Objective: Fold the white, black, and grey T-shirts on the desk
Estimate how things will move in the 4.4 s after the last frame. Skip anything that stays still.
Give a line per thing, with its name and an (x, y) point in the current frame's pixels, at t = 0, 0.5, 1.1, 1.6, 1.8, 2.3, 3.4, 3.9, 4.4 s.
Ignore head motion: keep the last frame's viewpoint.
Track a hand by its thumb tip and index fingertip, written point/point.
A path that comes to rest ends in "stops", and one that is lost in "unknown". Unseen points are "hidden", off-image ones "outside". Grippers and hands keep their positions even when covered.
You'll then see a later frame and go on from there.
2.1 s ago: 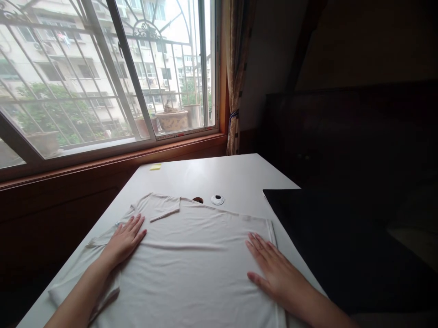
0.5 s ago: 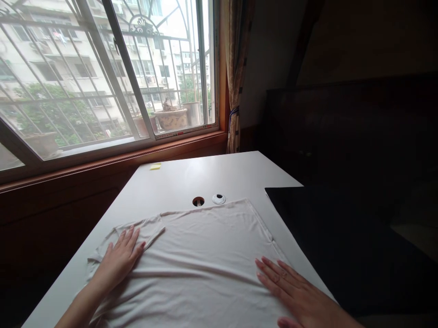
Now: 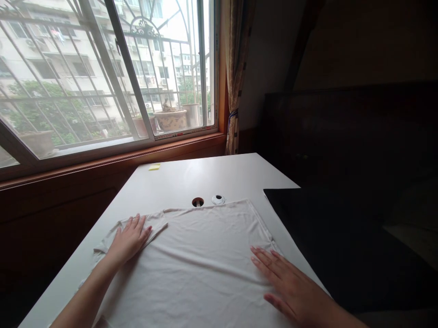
white T-shirt: (193, 272) (188, 277) (190, 276) (193, 277) (191, 276) (193, 275) (194, 265) (195, 268) (192, 294)
left hand: (149, 228)/(144, 216) (151, 224)/(147, 213) (151, 223)/(147, 212) (137, 224)/(133, 214) (137, 224)/(133, 214) (136, 222)/(132, 213) (134, 214)/(133, 213) unknown
right hand: (265, 296)/(250, 261) (175, 243)/(180, 222) (221, 212)/(223, 200) unknown

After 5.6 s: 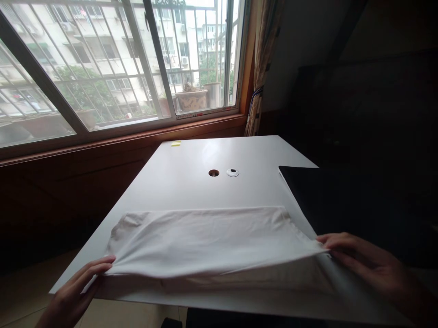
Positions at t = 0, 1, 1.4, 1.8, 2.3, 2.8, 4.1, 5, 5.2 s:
white T-shirt: (211, 246) (209, 212) stops
left hand: (102, 282)/(112, 267) (144, 235)/(149, 220) (134, 234)/(142, 224) (134, 232)/(141, 222) (134, 234)/(139, 228) (137, 232)/(146, 226) (131, 242)/(136, 239) (196, 227)/(203, 218) (197, 209)/(197, 196)
right hand: (334, 256)/(326, 249) (270, 216)/(264, 206) (291, 227)/(288, 230) (296, 222)/(291, 221) (297, 228)/(294, 233) (300, 220)/(296, 219) (302, 228)/(303, 234) (257, 227)/(247, 222) (241, 210)/(237, 197)

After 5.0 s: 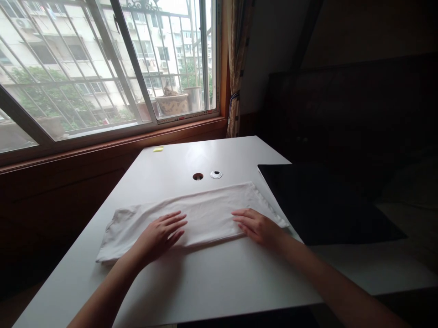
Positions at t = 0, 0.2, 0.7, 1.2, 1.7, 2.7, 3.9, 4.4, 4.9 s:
left hand: (181, 233)/(189, 223) (182, 215)/(182, 201) (145, 207)/(144, 198) (124, 205)/(123, 198) (178, 215)/(180, 201) (137, 217)/(139, 205) (211, 248)/(219, 226) (163, 207)/(164, 197) (157, 209)/(158, 198)
right hand: (240, 225)/(231, 221) (225, 210)/(221, 197) (235, 193)/(237, 183) (240, 190)/(243, 181) (241, 190)/(244, 182) (242, 190)/(244, 182) (233, 197)/(233, 186) (237, 193)/(238, 184) (197, 201)/(198, 188)

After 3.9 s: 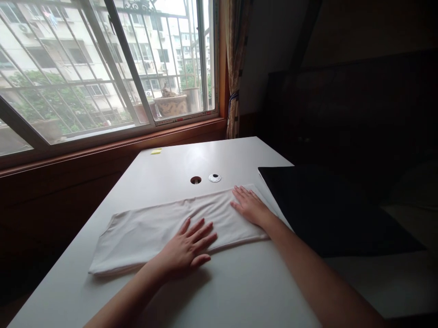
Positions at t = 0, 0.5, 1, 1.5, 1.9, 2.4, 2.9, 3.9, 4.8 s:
left hand: (209, 260)/(217, 235) (159, 213)/(160, 202) (152, 215)/(153, 203) (147, 216)/(148, 204) stops
right hand: (232, 202)/(232, 190) (237, 198)/(237, 187) (193, 208)/(195, 193) (189, 215)/(190, 200) (239, 191)/(239, 182) (211, 202)/(208, 192) (229, 192)/(229, 183) (239, 189)/(240, 182) (241, 202)/(239, 192)

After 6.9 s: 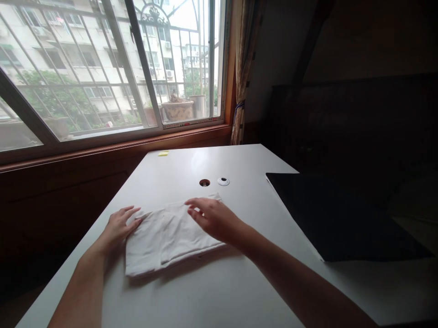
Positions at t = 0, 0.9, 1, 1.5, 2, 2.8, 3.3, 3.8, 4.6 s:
white T-shirt: (182, 234) (203, 229) (204, 228) (203, 228) (203, 232) (211, 222) (217, 221) stops
left hand: (139, 219)/(139, 210) (164, 222)/(169, 215) (164, 223)/(168, 216) (161, 221)/(166, 214) (162, 223)/(168, 215) (168, 225)/(170, 228) (187, 220)/(193, 212) (190, 213)/(197, 211) (192, 217)/(197, 217)
right hand: (188, 215)/(183, 209) (209, 245)/(209, 242) (198, 257)/(203, 254) (201, 252)/(206, 255) (196, 261)/(201, 264) (241, 234)/(237, 239) (245, 235)/(245, 236) (251, 231)/(250, 236) (250, 234)/(241, 234)

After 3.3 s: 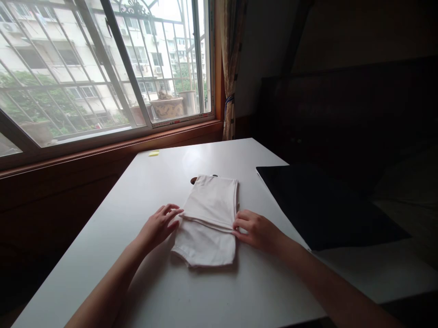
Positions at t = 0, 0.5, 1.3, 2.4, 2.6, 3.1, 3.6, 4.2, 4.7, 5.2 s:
white T-shirt: (208, 220) (211, 220) (210, 222) (211, 232) stops
left hand: (177, 220)/(184, 212) (180, 213)/(188, 210) (182, 218)/(187, 217) (166, 260)/(174, 263) (174, 262)/(182, 258) (184, 266)/(191, 264) (183, 266)/(191, 269) (247, 301)/(240, 282) (235, 286)/(240, 290) (242, 297)/(240, 305)
right hand: (235, 231)/(235, 232) (241, 227)/(240, 232) (240, 230)/(231, 231) (256, 275)/(251, 275) (247, 269)/(241, 265) (250, 271)/(247, 276) (244, 233)/(244, 235) (243, 198)/(239, 201) stops

